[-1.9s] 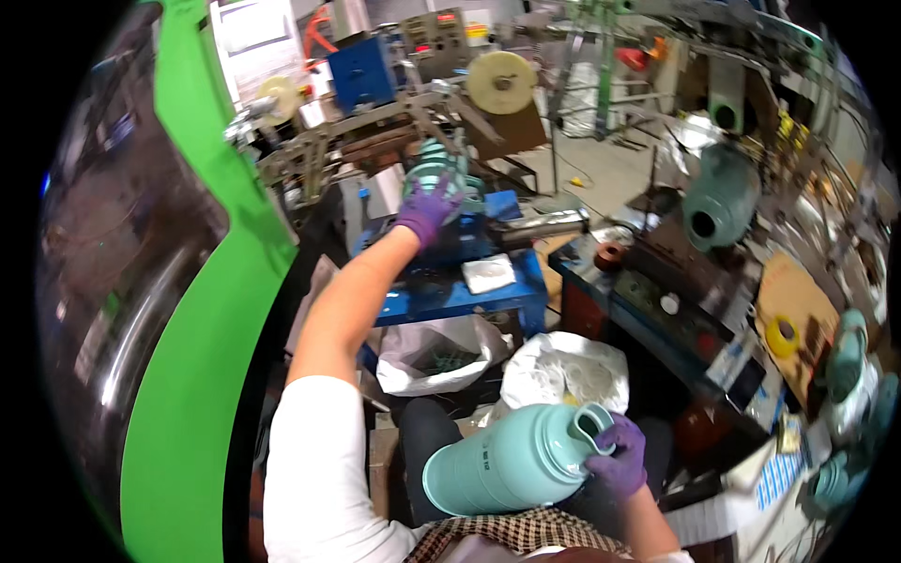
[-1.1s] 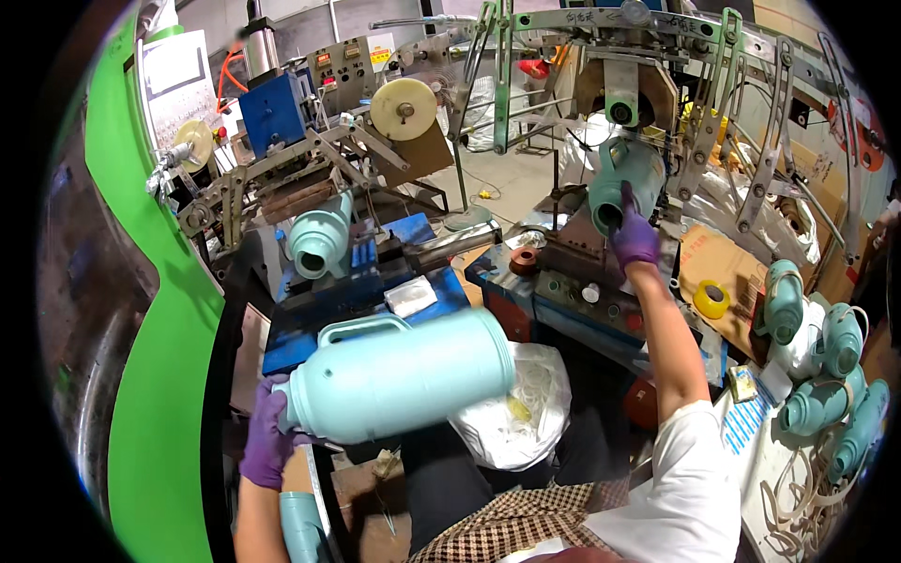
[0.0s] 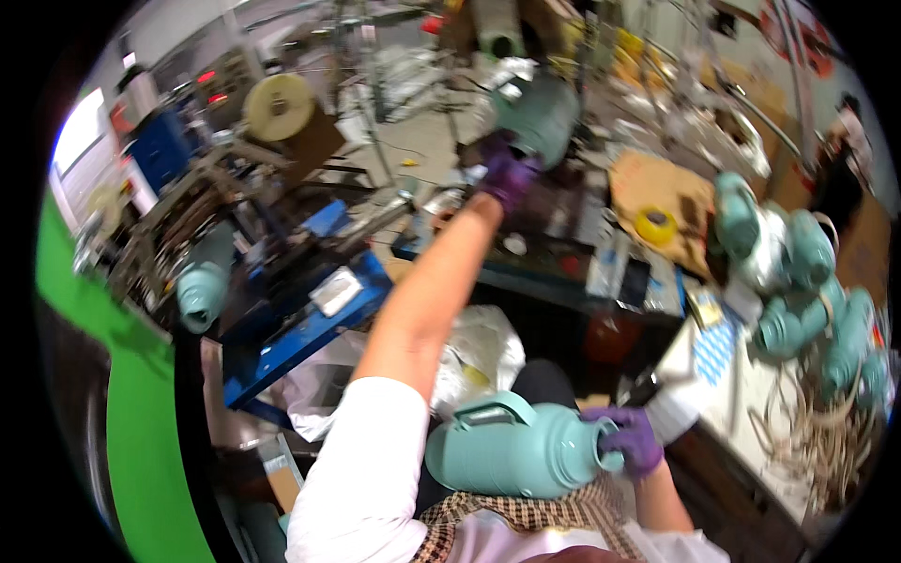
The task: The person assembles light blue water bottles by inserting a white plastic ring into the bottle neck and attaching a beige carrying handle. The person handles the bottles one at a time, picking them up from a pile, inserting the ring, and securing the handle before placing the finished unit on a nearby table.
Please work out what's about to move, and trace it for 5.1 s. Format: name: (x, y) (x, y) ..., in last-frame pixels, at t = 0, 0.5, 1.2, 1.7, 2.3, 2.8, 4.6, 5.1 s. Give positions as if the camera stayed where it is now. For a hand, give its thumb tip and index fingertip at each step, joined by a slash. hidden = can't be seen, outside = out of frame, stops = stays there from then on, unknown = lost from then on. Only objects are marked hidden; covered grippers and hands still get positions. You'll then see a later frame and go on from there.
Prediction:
light blue bottle: (206, 279) (206, 279) (206, 279) (206, 279) (206, 279) hidden (252, 238) (250, 346)
light blue bottle: (539, 121) (517, 143) stops
light blue bottle: (521, 450) (555, 437) (467, 424) (435, 444) (407, 458) (436, 444) (790, 186) (769, 228)
beige carrying handle: hidden hidden hidden (425, 292) (396, 408) (411, 306) hidden (781, 209)
left hand: (536, 158)/(510, 133) (577, 447)/(569, 409) (437, 335)/(447, 331) (422, 369)/(424, 349) (436, 388)/(437, 373) (410, 377)/(427, 336) (279, 276)/(269, 237) (253, 433)/(221, 405)
right hand: (602, 448)/(585, 421) (597, 411)/(596, 378) (843, 361)/(843, 351) (515, 328)/(485, 324) (459, 426)/(447, 410) (490, 333)/(466, 319) (771, 221)/(774, 211) (511, 182)/(531, 133)

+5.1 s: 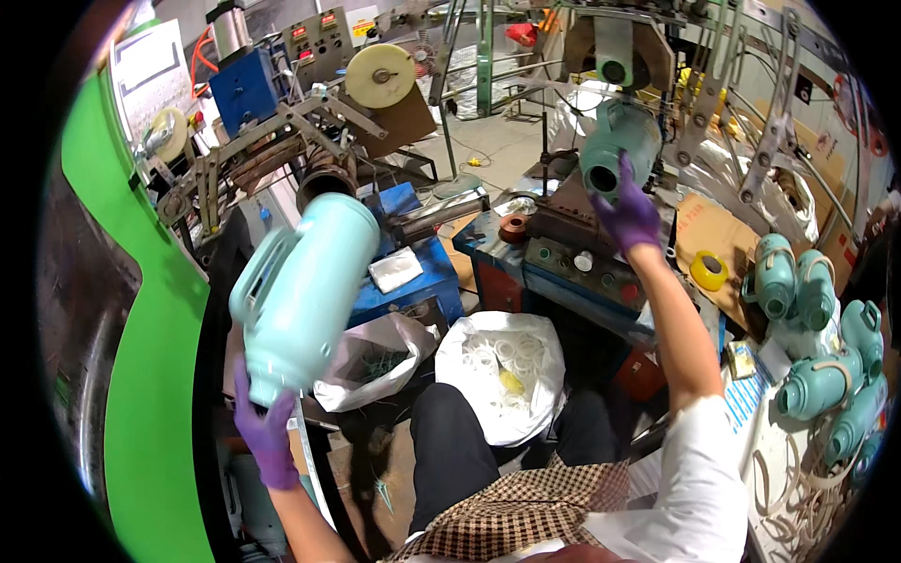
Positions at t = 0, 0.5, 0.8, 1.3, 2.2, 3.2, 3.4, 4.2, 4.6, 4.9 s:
light blue bottle: (307, 296) (460, 225) (501, 211) (597, 189) (623, 157) stops
light blue bottle: (619, 148) (619, 148) (628, 175) (576, 479) (556, 461) (520, 433) (527, 424) (502, 439) (500, 439) (513, 437)
beige carrying handle: hidden hidden hidden hidden hidden (832, 375) (673, 258) (488, 291) (458, 484) (518, 282)
left hand: (291, 384)/(262, 347) (406, 301)/(402, 275) (423, 268)/(433, 260) (565, 225)/(552, 209) (648, 398)/(676, 354) (507, 332)/(520, 323) (508, 318)/(530, 319) (471, 335)/(498, 321) (469, 327)/(519, 327) (446, 357)/(497, 339)
right hand: (604, 197)/(631, 155) (643, 325)/(663, 292) (586, 238)/(591, 193) (663, 488)/(665, 480) (620, 440)/(619, 405) (780, 444)/(770, 446) (684, 361)/(661, 352) (536, 365)/(531, 350) (518, 467)/(514, 444) (567, 349)/(536, 318)

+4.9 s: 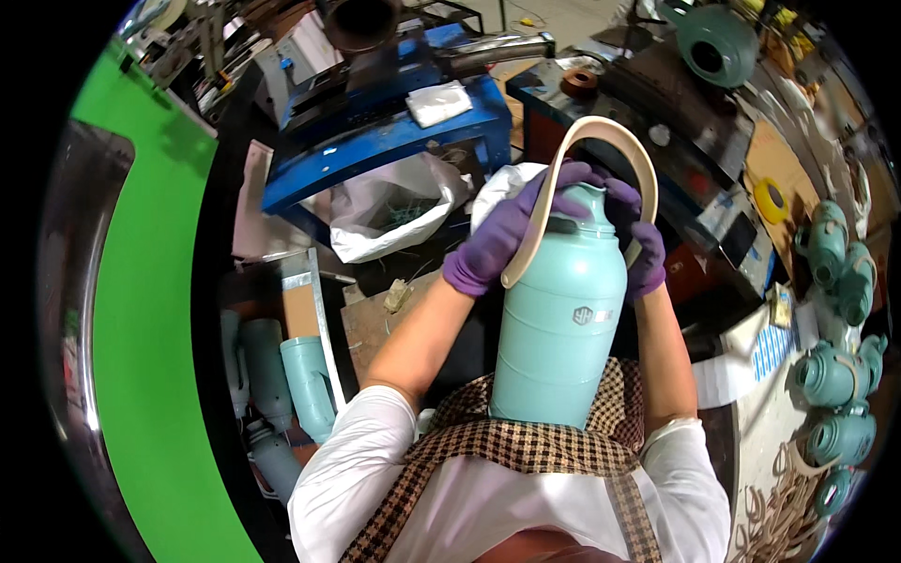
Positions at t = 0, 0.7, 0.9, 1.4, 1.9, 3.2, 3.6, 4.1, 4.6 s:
light blue bottle: (559, 312) (586, 322) (663, 335) hidden hidden hidden hidden hidden hidden
light blue bottle: (308, 387) (308, 387) (308, 387) (308, 387) (321, 390) (364, 334) (367, 309) (341, 227) (354, 313)
beige carrying handle: (602, 127) (668, 290) (608, 367) hidden hidden hidden hidden hidden hidden
left hand: (505, 197)/(567, 189) (557, 353)/(599, 304) (548, 392)/(589, 364) (516, 350)/(522, 339) (321, 445)/(340, 433) (449, 347)/(423, 304) (476, 336)/(470, 306) (398, 250)/(362, 216) (430, 333)/(395, 298)
right hand: (641, 222)/(609, 177) (615, 216)/(594, 192) (775, 315)/(763, 285) (840, 349)/(847, 339) (697, 257)/(697, 232) (453, 369)/(435, 341) (474, 376)/(467, 351) (552, 250)/(560, 238) (519, 242)/(524, 243)

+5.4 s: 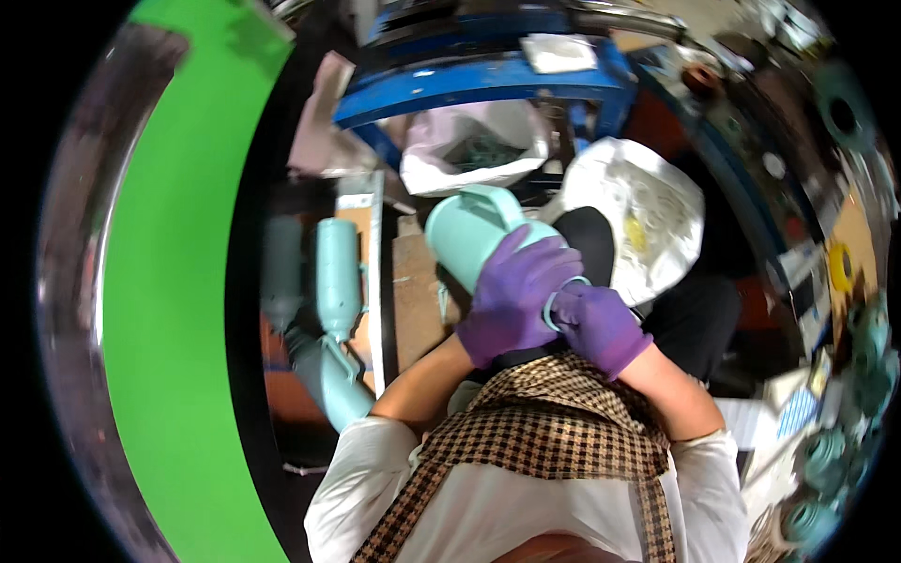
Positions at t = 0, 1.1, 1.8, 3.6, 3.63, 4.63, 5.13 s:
light blue bottle: (845, 106) (845, 106) (845, 106) (821, 338) (808, 356) (627, 304) (629, 314)
light blue bottle: (493, 251) (589, 250) (587, 260) outside stops
left hand: (561, 301)/(569, 262) (538, 381)/(564, 367) (524, 381)/(543, 345) (731, 343)/(780, 300) (719, 344)/(756, 298) (667, 196)/(668, 194) (650, 194)/(670, 187)
right hand: (558, 321)/(550, 313) (777, 357)/(779, 353) (632, 185)/(655, 144) (734, 384)/(768, 360) (743, 407)/(780, 373) (814, 452)/(831, 437) (702, 262)/(705, 248)

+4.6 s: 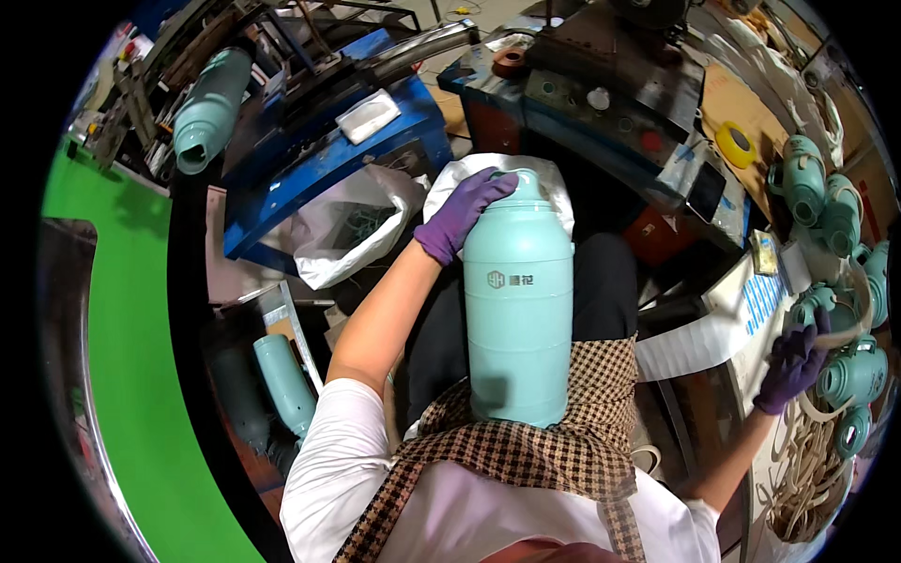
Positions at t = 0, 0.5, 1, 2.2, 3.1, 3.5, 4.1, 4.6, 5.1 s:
light blue bottle: (518, 303) (498, 313) (502, 303) (877, 343) hidden hidden hidden hidden hidden
light blue bottle: (211, 110) (211, 110) (211, 110) (271, 40) outside hidden hidden hidden outside
light blue bottle: (286, 383) (286, 383) (286, 383) (286, 383) (286, 383) (286, 383) (300, 358) (285, 354) (357, 316)
beige carrying handle: (859, 303) (454, 121) (503, 95) (882, 379) hidden hidden hidden hidden hidden
left hand: (508, 191)/(513, 188) (462, 205)/(480, 188) (408, 193)/(468, 143) (289, 75)/(306, 45) (673, 26)/outside (657, 102)/(660, 69) (304, 411)/(322, 401) (319, 365)/(269, 352) (453, 343)/(433, 302)
right hand: (800, 338)/(812, 313) (518, 240)/(517, 226) (588, 184)/(552, 149) (832, 379)/(845, 380) (581, 337)/(577, 324) (587, 327)/(579, 312) (522, 345)/(508, 335) (472, 356)/(453, 345) (437, 360)/(430, 337)

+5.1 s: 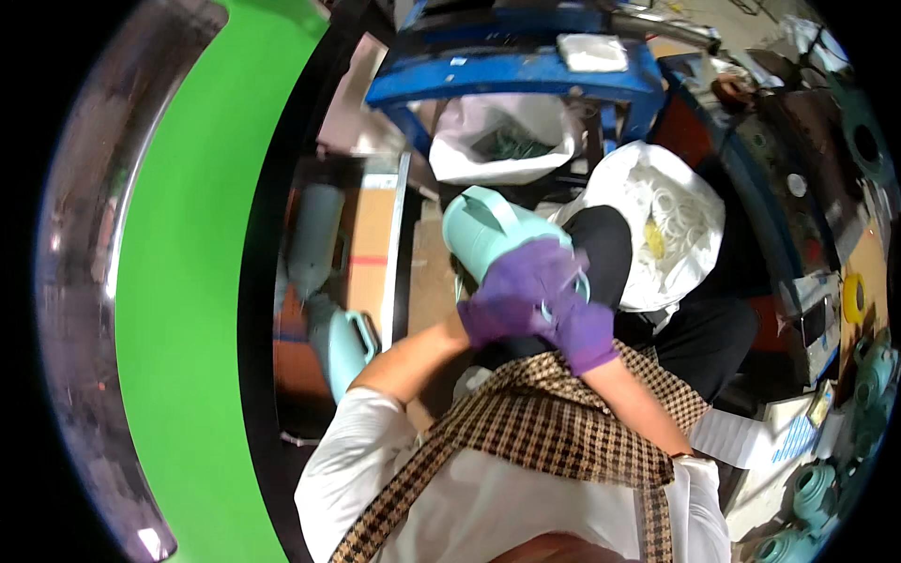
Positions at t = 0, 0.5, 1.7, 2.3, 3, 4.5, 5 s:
light blue bottle: (507, 246) (498, 127) (458, 219) (479, 193) (667, 279) (513, 184) outside
white plastic ring: hidden (657, 211) (575, 265) hidden hidden hidden hidden
left hand: (568, 317)/(577, 270) (519, 186)/(471, 103) (557, 285)/(532, 177) (568, 300)/(598, 236) (549, 362)/(578, 381) (449, 280)/(417, 231) outside
right hand: (535, 322)/(542, 296) (643, 228)/(650, 215) (565, 302)/(554, 264) (568, 298)/(561, 285) (769, 451)/(777, 452) (664, 229)/(683, 194) (641, 306)/(644, 289)

